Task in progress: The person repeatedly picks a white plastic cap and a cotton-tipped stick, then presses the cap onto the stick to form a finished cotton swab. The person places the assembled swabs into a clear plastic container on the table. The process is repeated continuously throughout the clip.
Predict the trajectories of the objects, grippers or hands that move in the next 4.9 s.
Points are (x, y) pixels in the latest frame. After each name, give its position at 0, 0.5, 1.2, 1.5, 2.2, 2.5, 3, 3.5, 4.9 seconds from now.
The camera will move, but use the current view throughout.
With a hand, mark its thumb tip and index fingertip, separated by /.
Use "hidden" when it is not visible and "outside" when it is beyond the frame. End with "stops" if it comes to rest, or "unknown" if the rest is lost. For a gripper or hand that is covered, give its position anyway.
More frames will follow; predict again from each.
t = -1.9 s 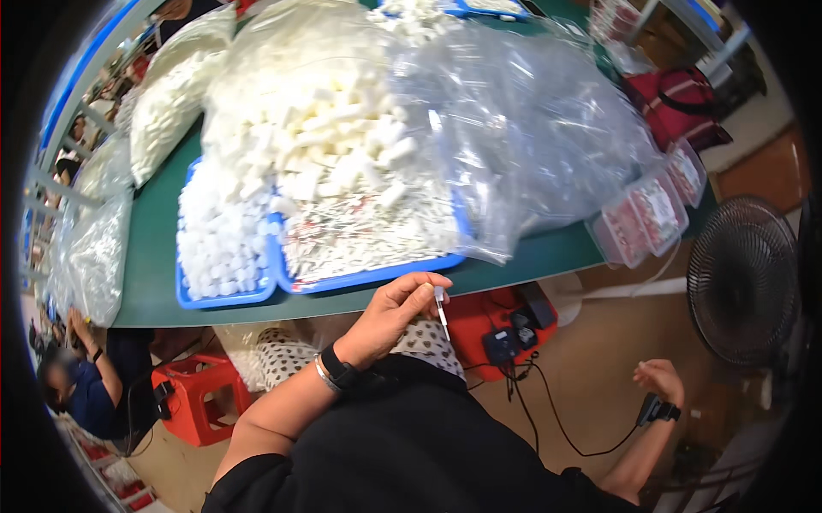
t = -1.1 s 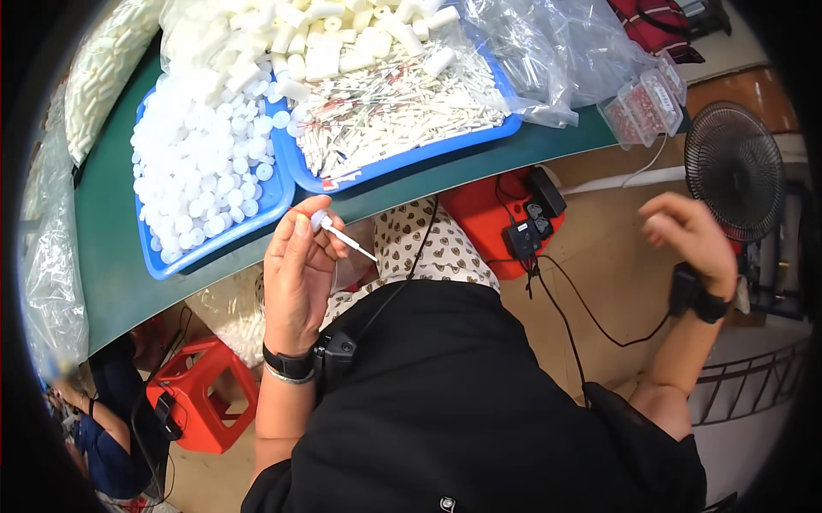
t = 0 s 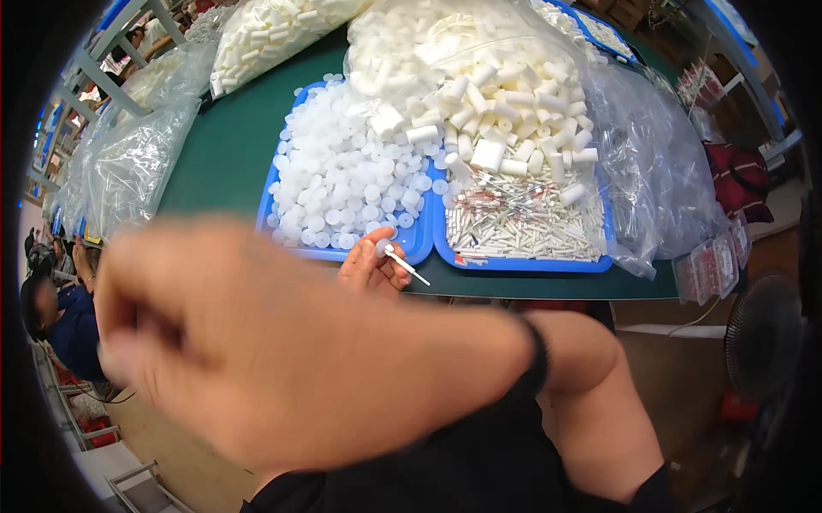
translucent cap with white stick: (399, 260) (403, 251) (454, 257) (448, 258) (433, 273) (461, 284) (439, 267) (444, 274) (454, 282)
white foam cylinder: hidden (454, 163) (474, 266) (461, 267) (453, 282) (484, 295) (465, 274) (472, 272) (464, 288)
clear plastic tube: hidden hidden hidden hidden hidden hidden (586, 225) (493, 273) (471, 293)
left hand: (364, 247)/(385, 234) (366, 238)/(389, 224) (427, 252)/(444, 238) (439, 260)/(446, 243) (437, 266)/(446, 263) (475, 278)/(486, 281) (453, 258)/(462, 266) (466, 267)/(472, 263) (444, 267)/(482, 256)
right hand: (147, 338)/(161, 322) (454, 174)/(461, 157) (467, 279)/(471, 258) (466, 277)/(469, 262) (635, 237)/(638, 232) (607, 210)/(602, 194) (574, 234)/(580, 210) (490, 295)/(492, 266) (458, 301)/(463, 274)

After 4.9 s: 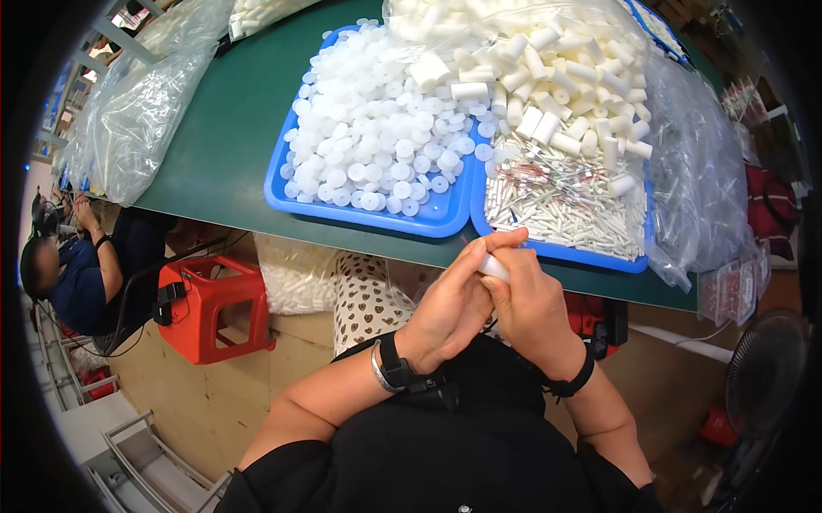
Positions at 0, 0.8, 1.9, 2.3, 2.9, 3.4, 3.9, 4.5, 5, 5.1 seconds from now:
translucent cap with white stick: (485, 259) (486, 250) (452, 308) (429, 290) hidden hidden hidden hidden hidden hidden
white foam cylinder: (496, 268) (498, 260) (458, 311) (434, 295) hidden hidden hidden hidden hidden hidden
clear plastic tube: (503, 274) (506, 268) (462, 313) (438, 298) hidden hidden hidden hidden hidden hidden
left hand: (478, 241)/(520, 235) (467, 244)/(505, 224) (450, 289)/(472, 295) (419, 271)/(448, 271) (410, 285)/(425, 301) (428, 280)/(440, 289) (451, 257)/(466, 261) (462, 266)/(474, 272) (457, 270)/(470, 272) (456, 271)/(469, 272)
right hand: (487, 280)/(498, 252) (490, 270)/(494, 252) (453, 312)/(456, 301) (437, 293)/(434, 297) (434, 258)/(435, 257) (621, 320)/(622, 324) (714, 347)/(717, 354) (716, 344)/(713, 357) stops

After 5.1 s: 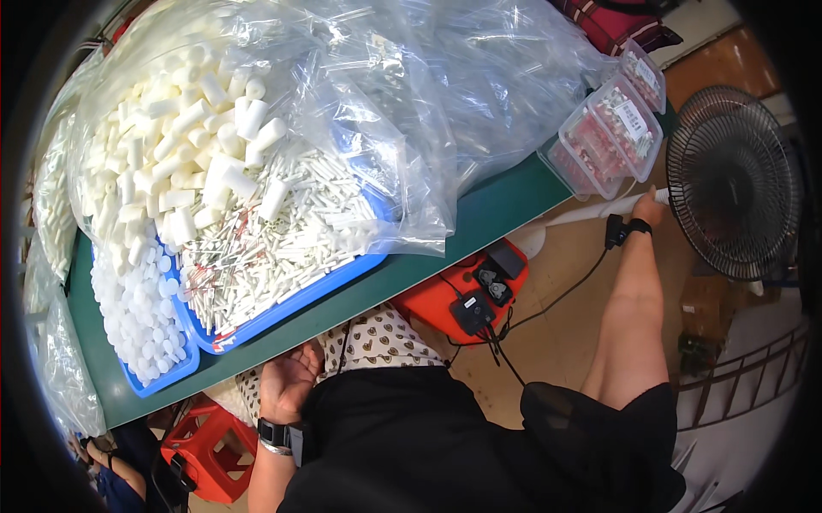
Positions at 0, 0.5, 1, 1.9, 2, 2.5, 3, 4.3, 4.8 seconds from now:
black pedestal fan: (733, 183) (731, 181) (733, 206) stops
translucent plastic cap: hidden hidden hidden hidden (178, 273) (202, 343) (204, 346) (208, 352) (214, 349)
thin white wired stick: hidden hidden hidden (212, 241) (201, 240) (217, 353) (220, 346) (235, 351) (234, 345)
left hand: (283, 340)/(295, 333) (291, 340)/(306, 336) (297, 389)/(323, 380) (192, 284)/(177, 263) (188, 286)/(173, 265) (186, 351)/(201, 326) (192, 353)/(202, 328) (193, 355)/(208, 337) (198, 356)/(214, 331)
right hand: (651, 183)/(657, 201) (647, 181)/(650, 200) (583, 212)/(587, 204) (217, 236)/(220, 235) (206, 244)/(208, 235) (226, 358)/(221, 347) (228, 348)/(222, 337) (237, 357)/(254, 355) (237, 352)/(253, 351)

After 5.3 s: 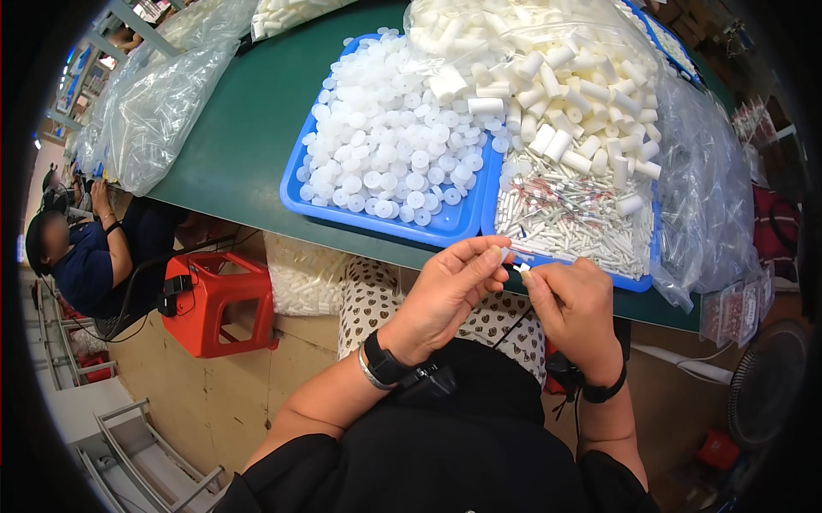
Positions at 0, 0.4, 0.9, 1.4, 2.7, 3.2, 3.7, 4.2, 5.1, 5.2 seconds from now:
translucent plastic cap: (503, 254) (506, 260) (502, 258) (492, 244) (510, 253) (490, 244) (509, 247) (508, 276) stops
thin white wired stick: (523, 268) (517, 265) (514, 267) (514, 269) (519, 263) (513, 269) (528, 276) (518, 301) (533, 315) (534, 320)
white foam cylinder: hidden hidden hidden (630, 205) (630, 205) (613, 213) (592, 222) (538, 277) (529, 295) (526, 298)
left hand: (490, 249)/(505, 240) (491, 253)/(512, 254) (489, 248)/(502, 254) (474, 235)/(491, 230) (499, 254)/(513, 239) (477, 236)/(496, 228) (498, 241)/(520, 232) (513, 267)/(520, 264) (524, 281)/(531, 252) (519, 283)/(524, 256)
right hand: (530, 276)/(536, 284) (517, 281)/(520, 286) (521, 271)/(520, 269) (551, 236)/(548, 230) (530, 258)/(508, 270) (629, 217)/(625, 196) (595, 242)/(594, 216) (533, 288)/(528, 258) (539, 287)/(538, 283) (610, 228)/(607, 217)

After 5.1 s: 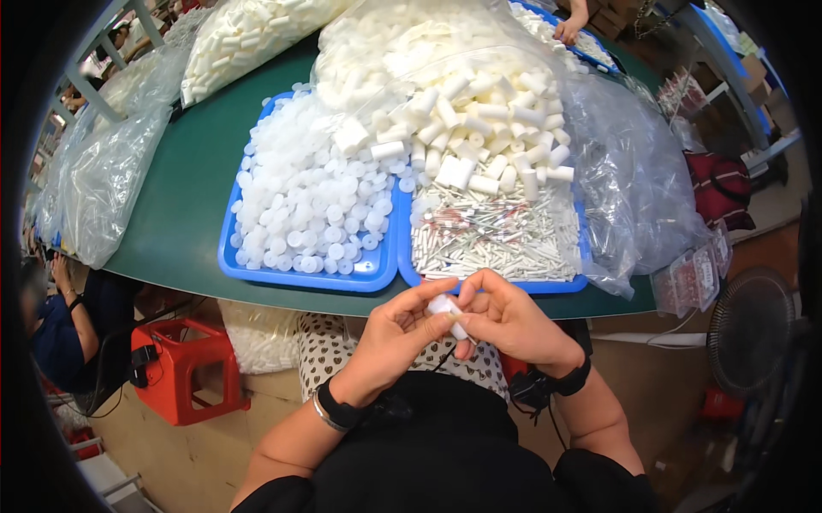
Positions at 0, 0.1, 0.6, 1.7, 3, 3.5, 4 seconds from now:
translucent plastic cap: (435, 305) (430, 304) (413, 301) (412, 306) (415, 308) (401, 318) (385, 341)
thin white wired stick: (464, 339) (466, 343) (461, 318) (454, 296) hidden hidden hidden
white foam cylinder: (452, 322) (450, 325) (439, 313) (434, 300) (424, 313) (405, 326) (391, 344)
clear plastic tube: hidden hidden hidden (462, 297) (437, 316) (415, 330) (400, 345)
left hand: (447, 309)/(452, 280) (443, 312)/(445, 285) (429, 293)/(446, 301) (435, 301)/(438, 287) (393, 290)/(438, 270) (376, 303)/(420, 278) (372, 330)/(402, 334)
right hand: (462, 312)/(462, 307) (527, 240)/(522, 231) (568, 193)/(568, 169) (453, 315)/(457, 292) (422, 320)/(428, 299) (416, 324)/(403, 332) (390, 350)/(397, 339)

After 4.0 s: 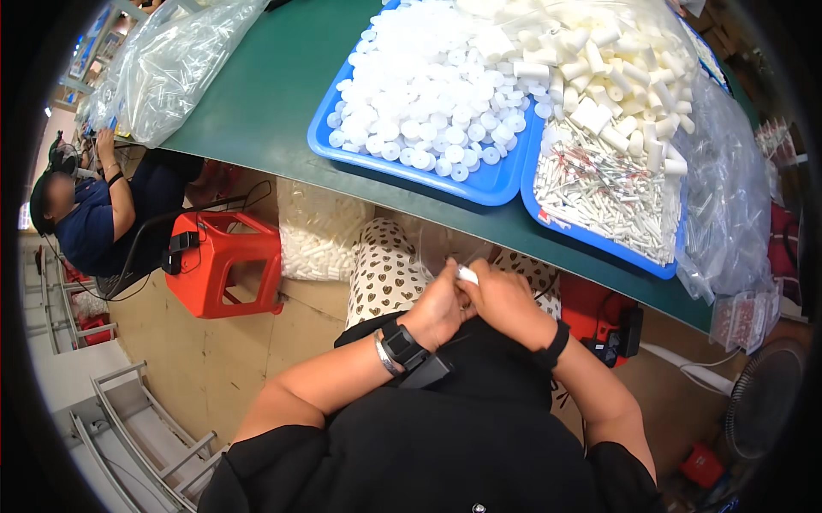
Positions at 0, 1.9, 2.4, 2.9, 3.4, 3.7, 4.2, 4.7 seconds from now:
translucent plastic cap: hidden hidden hidden (495, 142) (520, 208) (524, 212) (541, 229) (539, 229)
thin white wired stick: hidden hidden hidden (633, 183) (561, 237) (556, 236) (551, 236) (545, 235)
left hand: (451, 256)/(479, 269) (424, 232)/(433, 228) (488, 163)/(496, 141) (490, 148)/(492, 129) (507, 194)/(527, 200) (503, 192)/(536, 211) (528, 224)/(549, 227) (529, 222)/(547, 227)
right hand: (465, 281)/(474, 272) (528, 313)/(526, 304) (614, 189)/(619, 189) (634, 194)/(640, 184) (567, 250)/(577, 246) (563, 250)/(573, 249) (554, 248)/(557, 248) (547, 247)/(553, 243)

